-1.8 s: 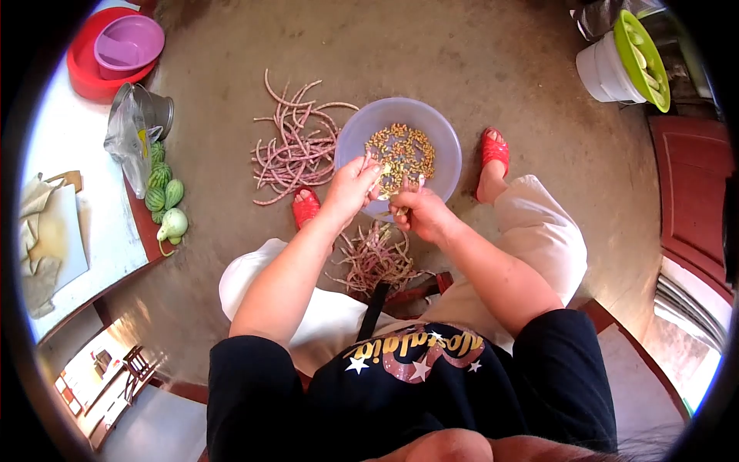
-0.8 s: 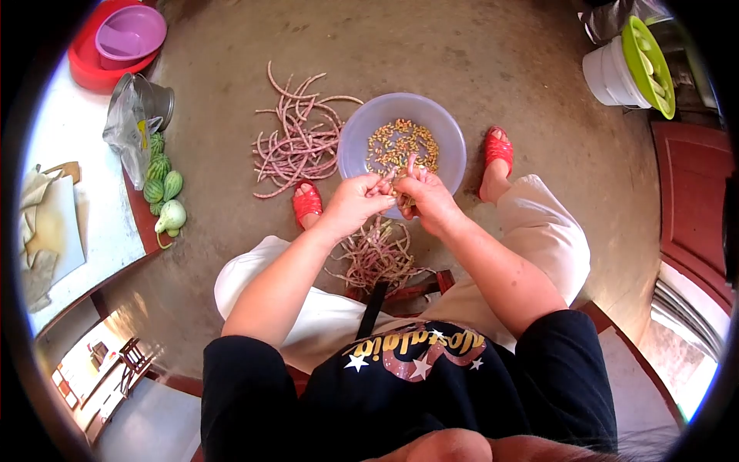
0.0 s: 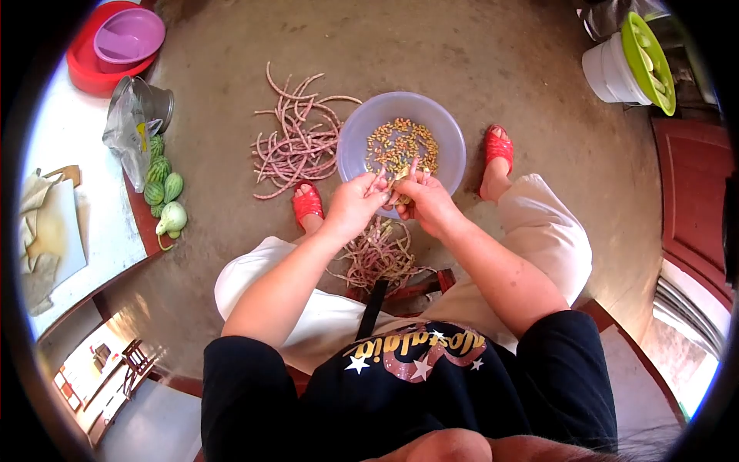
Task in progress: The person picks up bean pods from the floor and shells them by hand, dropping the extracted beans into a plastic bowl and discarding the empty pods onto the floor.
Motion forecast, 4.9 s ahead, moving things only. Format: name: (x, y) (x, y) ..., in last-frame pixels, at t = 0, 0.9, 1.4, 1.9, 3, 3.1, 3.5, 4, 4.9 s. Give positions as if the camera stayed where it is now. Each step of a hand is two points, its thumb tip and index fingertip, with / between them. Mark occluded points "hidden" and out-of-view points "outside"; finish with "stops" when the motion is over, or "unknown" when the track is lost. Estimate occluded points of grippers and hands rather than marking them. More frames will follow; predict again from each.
pink bean pod: (389, 187) (387, 194) (385, 209) (377, 262) hidden hidden hidden hidden hidden
long pale pink bean pod: hidden hidden hidden hidden hidden (261, 160) (213, 148) (227, 166) (331, 200)
left hand: (387, 193)/(389, 190) (388, 197)/(390, 195) (380, 198)/(382, 202) (368, 273)/(368, 262) (276, 156)/(280, 160) (271, 157)/(272, 158) (221, 160)/(221, 161) (234, 177)/(239, 177) (340, 221)/(345, 223)
right hand: (397, 184)/(396, 187) (400, 189)/(398, 192) (392, 200)/(387, 206) (378, 270)/(377, 267) (372, 255)/(374, 255) (371, 253)/(372, 254) (361, 258)/(362, 255) (346, 246)/(339, 234) (345, 250)/(340, 251)

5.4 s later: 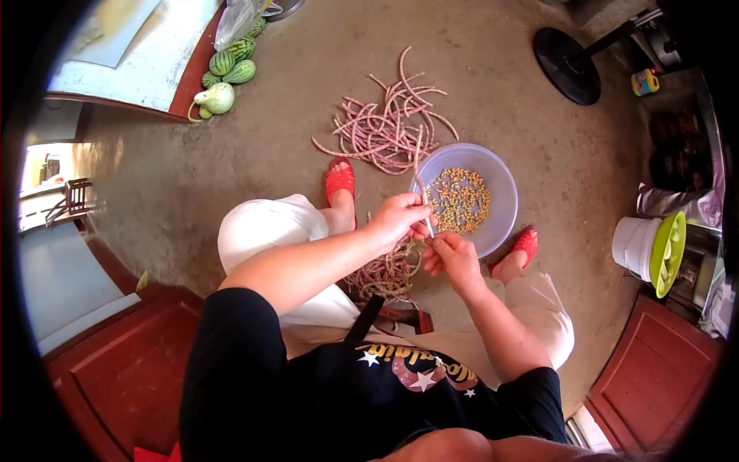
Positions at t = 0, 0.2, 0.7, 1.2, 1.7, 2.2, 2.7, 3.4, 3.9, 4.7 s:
long pale pink bean pod: (418, 179) (429, 182) (420, 177) (432, 179) (425, 180) (439, 192) (450, 186) (499, 210) (506, 225) (466, 218)
left hand: (428, 207)/(431, 213) (429, 209)/(433, 213) (430, 204)/(432, 209) (444, 224)/(447, 224) (425, 195)/(430, 201) (430, 205)/(434, 213) (433, 199)/(442, 206) (442, 249)/(443, 252) (416, 198)/(410, 203) (433, 226)/(430, 234)
right hand: (435, 239)/(428, 245) (436, 238)/(432, 246) (441, 235)/(435, 241) (430, 251)/(427, 259) (443, 232)/(438, 230) (439, 243)/(439, 245) (434, 257)/(433, 255) (492, 210)/(480, 210) (492, 214)/(477, 216) (488, 216)/(481, 219)

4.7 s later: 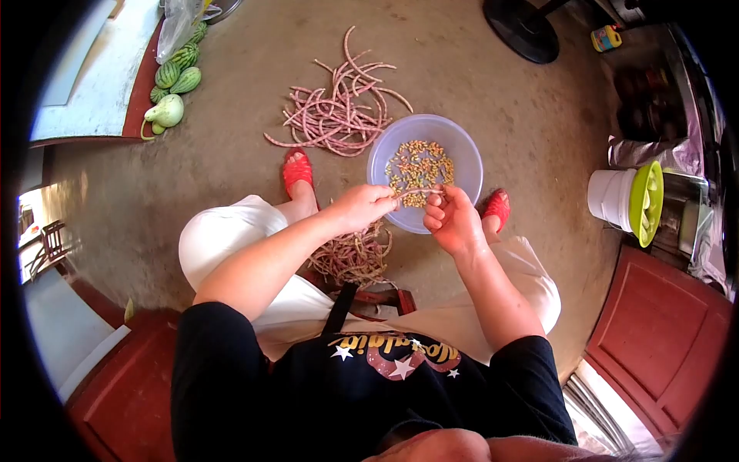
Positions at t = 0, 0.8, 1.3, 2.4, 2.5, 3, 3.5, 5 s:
long pale pink bean pod: (425, 191) (421, 195) (420, 195) (396, 232) (394, 235) hidden hidden hidden
left hand: (391, 204)/(390, 212) (402, 214)/(395, 219) (398, 209)/(397, 209) (385, 241)/(380, 238) (382, 242)/(377, 239) (382, 186)/(380, 194) (322, 131)/(320, 130) (330, 106)/(327, 109)
right hand: (449, 186)/(441, 190) (430, 193)/(428, 195) (431, 197)/(433, 196) (400, 239)/(402, 239) (399, 241)/(401, 240) (371, 275)/(368, 264) (384, 256)/(383, 251) (386, 249)/(387, 245)

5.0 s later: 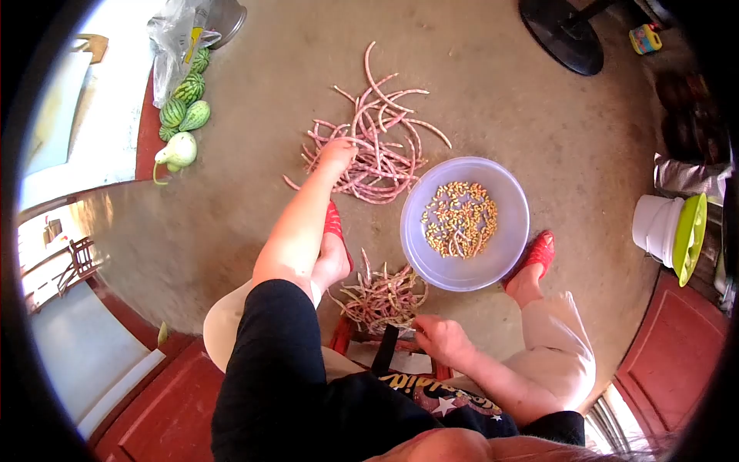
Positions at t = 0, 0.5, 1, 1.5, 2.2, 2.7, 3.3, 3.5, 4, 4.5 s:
long pink bean pod: (350, 140) (335, 203) (369, 278) (440, 276) (440, 271) (500, 309) (490, 323) (494, 308) (503, 321) (474, 312)
left hand: (354, 149)/(351, 151) (379, 222)/(374, 220) (419, 319)/(413, 311) (441, 314)/(448, 296) (421, 302)/(434, 299) (435, 324)/(442, 312) (461, 323)/(464, 325) (458, 323)/(462, 316) (424, 286)/(425, 291) (455, 321)/(459, 315)
right hand: (420, 334)/(421, 328) (424, 318)/(425, 308) (428, 332)/(426, 326) (432, 351)/(429, 342) (429, 386)/(435, 373) (531, 290)/(517, 292) (499, 319)/(487, 321) (501, 309)/(491, 307) (526, 317)/(511, 311) (492, 312)/(487, 308)

